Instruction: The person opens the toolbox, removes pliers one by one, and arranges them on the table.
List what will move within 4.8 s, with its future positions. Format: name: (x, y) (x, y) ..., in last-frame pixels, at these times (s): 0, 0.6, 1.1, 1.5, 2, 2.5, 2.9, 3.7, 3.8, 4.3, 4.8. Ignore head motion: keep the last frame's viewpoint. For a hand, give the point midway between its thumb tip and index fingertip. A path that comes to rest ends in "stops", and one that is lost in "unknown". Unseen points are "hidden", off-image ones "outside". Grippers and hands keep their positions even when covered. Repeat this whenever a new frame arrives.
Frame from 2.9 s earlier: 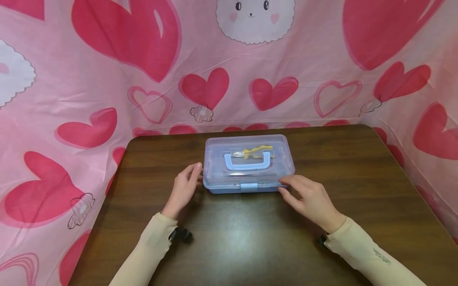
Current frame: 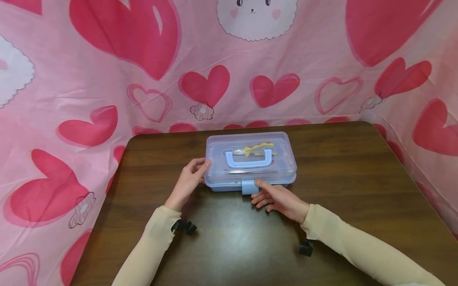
left hand: (208, 162) (205, 162) (205, 166) (205, 166) (205, 169) (205, 176) (208, 177) (206, 180) (205, 179) (201, 169) (199, 150)
right hand: (255, 192) (258, 194) (259, 205) (257, 200) (265, 196) (291, 191) (294, 171) (295, 176) (296, 175) (298, 163) (300, 144)

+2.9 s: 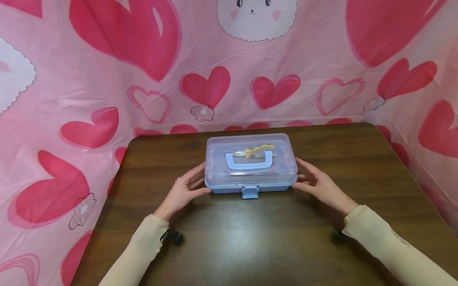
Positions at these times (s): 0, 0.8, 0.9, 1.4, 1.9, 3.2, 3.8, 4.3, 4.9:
left hand: (208, 178) (206, 181) (205, 180) (201, 171) (199, 151) (200, 133) (204, 136) (206, 139) (208, 143)
right hand: (295, 173) (296, 178) (297, 176) (299, 164) (301, 145) (298, 130) (290, 132) (288, 134) (286, 137)

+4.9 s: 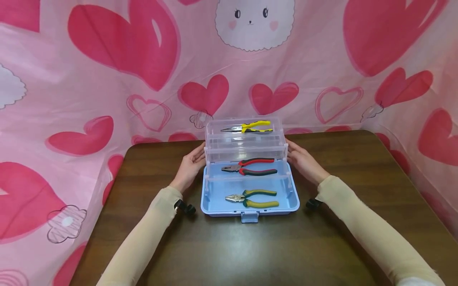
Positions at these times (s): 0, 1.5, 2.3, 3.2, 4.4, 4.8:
left hand: (206, 150) (207, 153) (205, 175) stops
right hand: (285, 144) (284, 146) (286, 134) (256, 123) (247, 125) (246, 125)

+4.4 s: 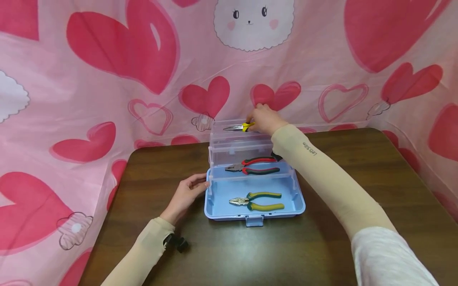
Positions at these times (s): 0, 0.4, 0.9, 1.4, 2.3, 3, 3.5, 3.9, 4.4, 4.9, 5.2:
yellow and black needle-nose pliers: (249, 127) (248, 126) (250, 123) (255, 122) (281, 139) (314, 158) (340, 169) (362, 173) (373, 177) stops
right hand: (249, 127) (248, 127) (251, 126) (257, 125) (285, 143) (319, 162) (344, 173) (368, 177) (378, 179) (380, 181) (380, 182)

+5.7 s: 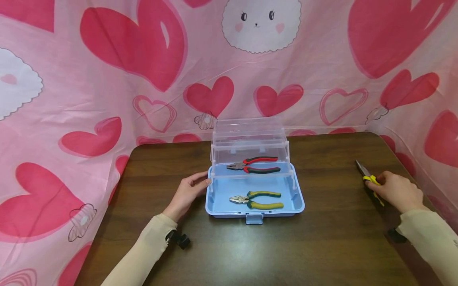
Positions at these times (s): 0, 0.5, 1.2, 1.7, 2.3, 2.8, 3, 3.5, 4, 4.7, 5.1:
right hand: (379, 183) (373, 176) (339, 168) (318, 165) (293, 164) (276, 165) (269, 165) (256, 168) (252, 170) stops

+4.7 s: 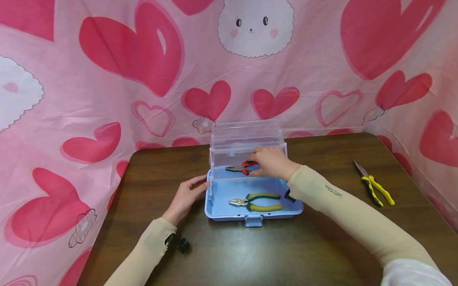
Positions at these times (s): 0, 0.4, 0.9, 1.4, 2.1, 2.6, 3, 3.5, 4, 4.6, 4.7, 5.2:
red and black pliers: (250, 168) (251, 167) (252, 166) (252, 163) (267, 158) (288, 160) (306, 165) (323, 175) (335, 180) (337, 180) stops
right hand: (249, 172) (250, 170) (250, 169) (251, 166) (269, 161) (291, 163) (308, 168) (327, 177) (339, 187) (343, 186) stops

